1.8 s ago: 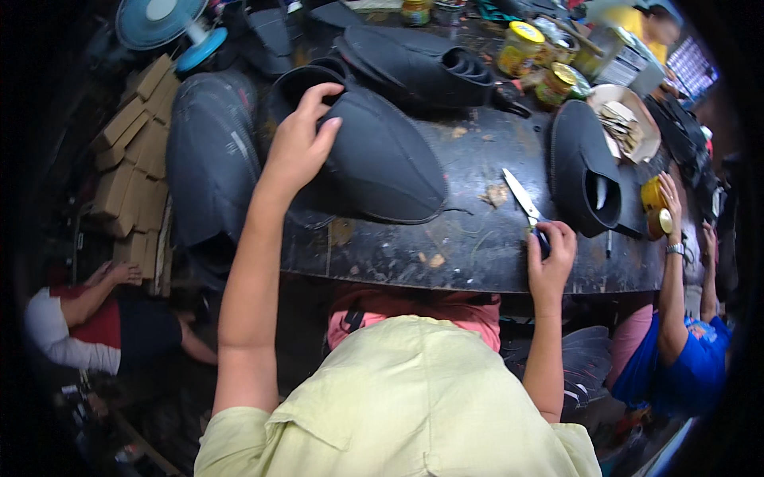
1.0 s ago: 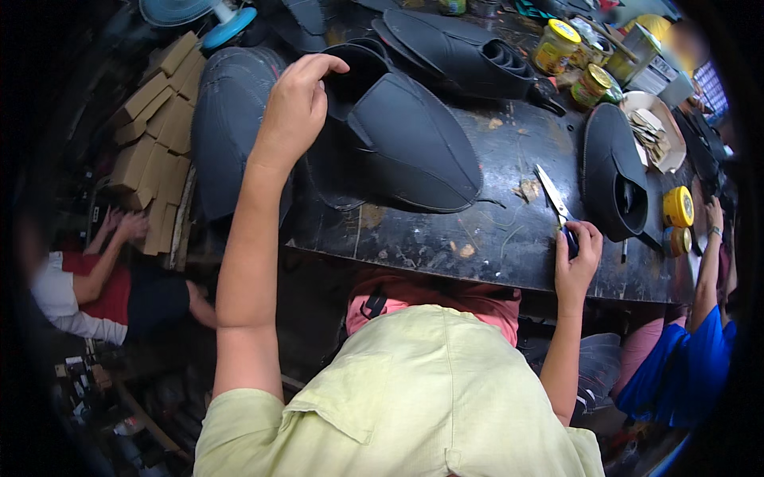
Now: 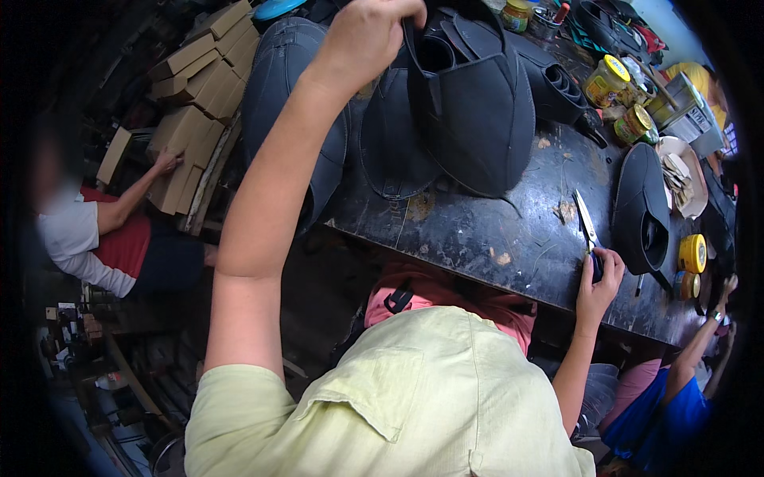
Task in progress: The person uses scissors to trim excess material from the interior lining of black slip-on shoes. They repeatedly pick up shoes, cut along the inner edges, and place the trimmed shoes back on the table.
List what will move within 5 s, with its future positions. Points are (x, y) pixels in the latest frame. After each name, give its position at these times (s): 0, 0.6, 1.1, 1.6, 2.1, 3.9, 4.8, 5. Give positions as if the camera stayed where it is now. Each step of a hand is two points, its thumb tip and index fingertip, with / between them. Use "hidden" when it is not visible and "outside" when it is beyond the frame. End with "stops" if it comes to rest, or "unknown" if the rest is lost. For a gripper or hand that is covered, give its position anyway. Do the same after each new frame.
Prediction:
blue-handled scissors: (591, 241) (589, 242) (590, 242) (594, 251) (519, 277) (589, 254) stops
black slip-on shoe upper: (470, 101) (433, 30) (441, 106) (445, 106) (441, 46) (425, 90) (418, 95) (418, 95)
black shoe upper with white and pink lining: (543, 78) (543, 78) (543, 78) (543, 78) (543, 78) (526, 68) (587, 136) (569, 161)
left hand: (390, 20)/(415, 15) outside (385, 32)/(405, 25) (449, 34)/(425, 44) outside (480, 173)/(481, 162) (474, 164)/(472, 135) (470, 113)/(490, 116)
right hand: (589, 258)/(598, 252) (588, 260)/(596, 254) (589, 260)/(597, 253) (597, 281)/(603, 274) (559, 309)/(493, 319) (561, 107)/(573, 87) (634, 206)/(641, 188) (628, 227)/(634, 210)

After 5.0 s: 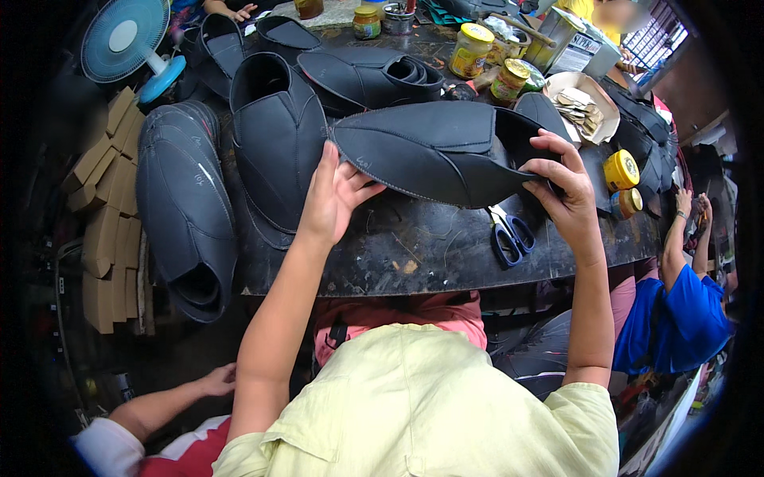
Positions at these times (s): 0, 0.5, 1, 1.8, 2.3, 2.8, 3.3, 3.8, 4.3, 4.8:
blue-handled scissors: (501, 227) (501, 227) (506, 235) (511, 241) (526, 298) (376, 296) (385, 299) (542, 270) (533, 272) (463, 287)
black shoe upper with white and pink lining: (439, 150) (429, 172) (435, 199) (438, 196) (431, 212) (428, 218) (429, 217) (439, 221) (420, 231) (405, 243)
left hand: (326, 147)/(353, 138) (354, 161)/(360, 151) (358, 198)/(376, 198) (340, 198)/(349, 220) (340, 211)/(337, 226) (333, 218)/(330, 230) (321, 248)/(313, 255) (459, 204)/(474, 183) (396, 262)/(416, 241) (361, 311)/(379, 269)
right hand: (528, 185)/(527, 167) (523, 200)/(522, 180) (511, 253)/(524, 230) (507, 260)/(509, 263) (499, 325)/(505, 312) (388, 303)/(392, 329) (379, 331)/(396, 323) (521, 285)/(516, 284) (511, 292)/(505, 282) (455, 306)/(454, 317)

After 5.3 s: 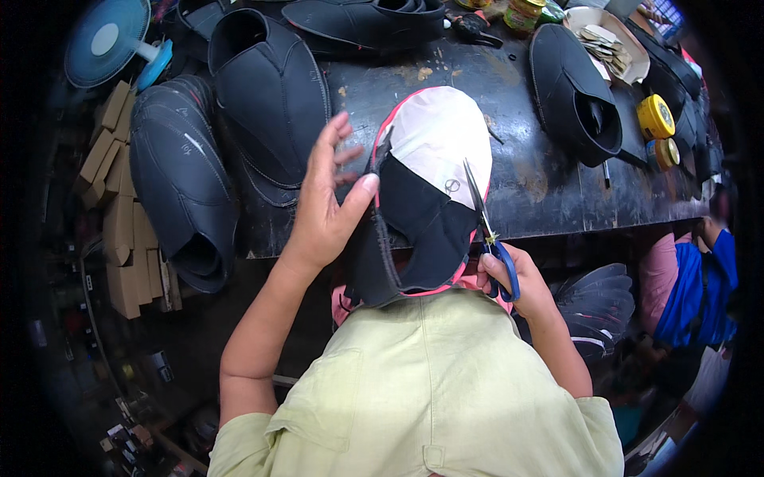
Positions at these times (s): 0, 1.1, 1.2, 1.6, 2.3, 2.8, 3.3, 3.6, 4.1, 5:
blue-handled scissors: (489, 237) (497, 223) (497, 220) (494, 217) (436, 175) (506, 184) (503, 249) (500, 245) stops
black shoe upper with white and pink lining: (420, 194) (423, 187) (425, 186) (411, 190) (418, 189) (418, 182) (415, 173) stops
left hand: (380, 179)/(352, 117) (460, 177)/(458, 163) (479, 192)/(477, 178) (323, 136)/(324, 131) (350, 160)/(341, 160) (394, 291)/(384, 243) (443, 198)/(425, 186) (437, 199)/(428, 194) (433, 199)/(425, 194) (437, 196)/(430, 191)
right hand: (481, 254)/(479, 268) (522, 251)/(536, 230) (522, 248)/(531, 226) (519, 245)/(533, 227) (485, 212)/(488, 172) (512, 225)/(532, 210) (514, 257)/(500, 290) (514, 250)/(510, 286) (514, 237)/(507, 280) (517, 239)/(503, 269)

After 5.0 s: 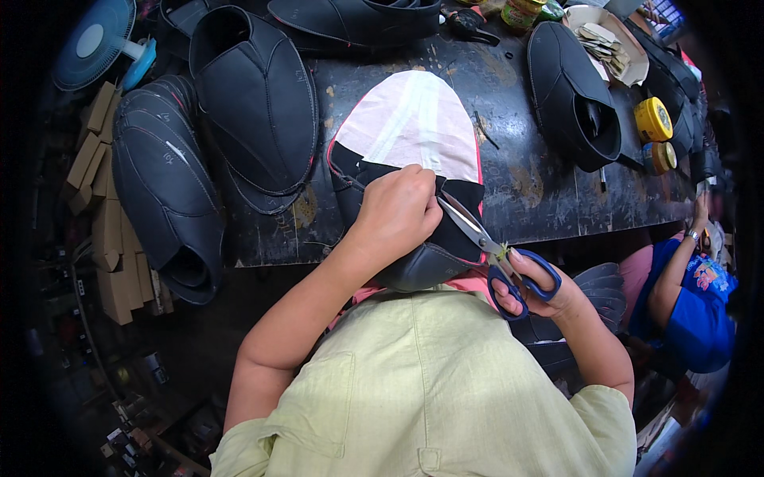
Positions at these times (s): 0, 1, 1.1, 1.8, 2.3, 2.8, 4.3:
blue-handled scissors: (492, 248) (543, 238) (552, 241) (533, 245) (535, 247) (529, 231) (495, 213)
black shoe upper with white and pink lining: (408, 176) (398, 184) (400, 199) (423, 206) (424, 202) (419, 209) (419, 211)
left hand: (430, 200)/(422, 195) (381, 267)/(379, 249) (427, 276)/(426, 259) (390, 187)/(396, 160) (453, 190)/(457, 182) (454, 209)/(456, 196) (448, 194)/(449, 185)
right hand: (511, 247)/(497, 276) (527, 262)/(549, 261) (538, 269)/(561, 266) (534, 263)/(546, 245) (533, 254)/(547, 240) (536, 248)/(549, 231) (527, 245)/(532, 221)

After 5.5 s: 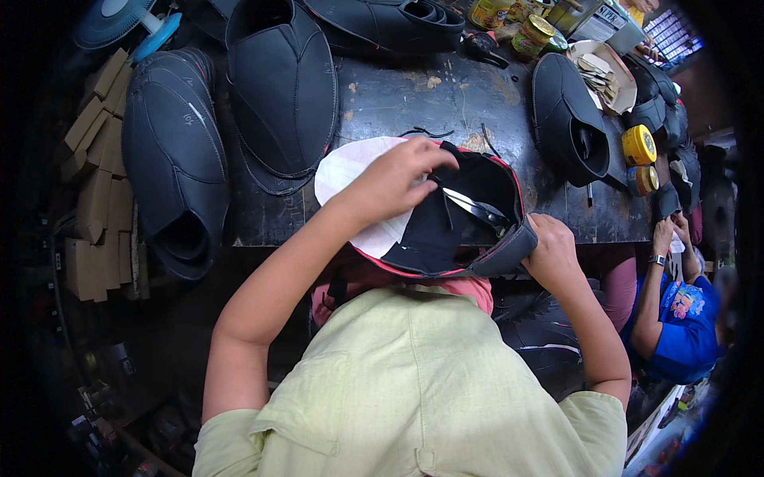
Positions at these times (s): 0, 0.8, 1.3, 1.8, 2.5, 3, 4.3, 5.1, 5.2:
blue-handled scissors: (492, 217) (485, 219) (490, 224) (464, 241) (453, 252) (465, 238) (460, 223) (575, 258) (544, 247)
black shoe upper with white and pink lining: (424, 207) (421, 208) (428, 201) (440, 171) (440, 170) (438, 168) (435, 174) (441, 151) (442, 150)
left hand: (432, 184)/(441, 172) (423, 175)/(420, 176) (388, 245)/(382, 217) (401, 190)/(417, 162) (419, 188)/(426, 182) (419, 195)/(430, 183) (418, 205)/(428, 200) (453, 169)/(455, 158) (456, 173)/(461, 159)
right hand: (519, 247)/(523, 225) (513, 248)/(518, 231) (498, 259)/(510, 246) (465, 276)/(464, 284) (475, 284)/(464, 297) (498, 272)/(470, 296) (482, 251)/(470, 269) (555, 276)/(562, 275) (538, 270)/(556, 265)

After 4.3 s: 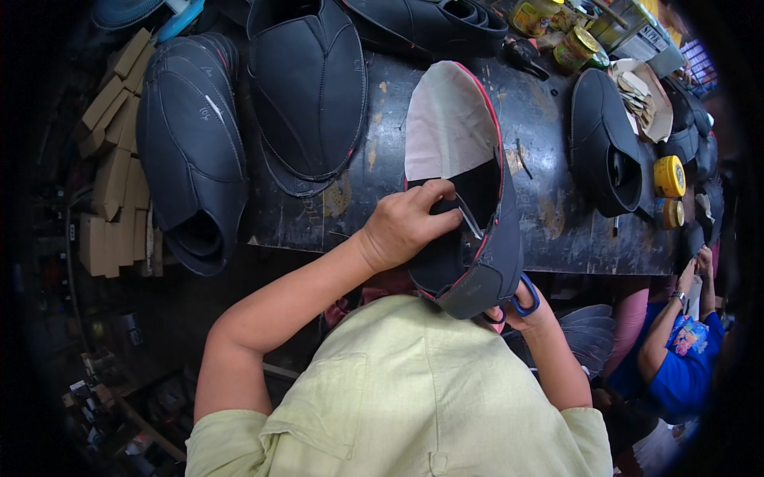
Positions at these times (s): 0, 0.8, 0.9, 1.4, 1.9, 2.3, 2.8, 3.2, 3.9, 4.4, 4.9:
blue-handled scissors: (482, 241) (592, 291) (564, 277) (517, 244) (511, 234) (588, 234) (559, 254) (505, 246) (489, 264) (511, 318) (529, 318)
black shoe upper with white and pink lining: (463, 188) (471, 163) (472, 163) (468, 162) (465, 157) (464, 135) (502, 109) (438, 234) (447, 253) (448, 248) (454, 254)
left hand: (442, 219)/(453, 215) (482, 184)/(485, 172) (484, 188)/(491, 174) (474, 172)/(462, 160) (475, 163)/(459, 153) (474, 255)/(504, 219) (487, 119)/(492, 95) (388, 193)/(399, 144) (445, 267)/(419, 196) (451, 257)/(420, 194) (448, 238)/(428, 192)
right hand: (501, 273)/(487, 289) (570, 308)/(576, 306) (554, 300)/(572, 297) (524, 277)/(549, 268) (514, 266)/(533, 254) (567, 247)/(573, 258) (549, 270)/(550, 284) (512, 302)/(502, 297) (486, 345)/(478, 322) (483, 324)/(479, 305) (502, 330)/(497, 314)

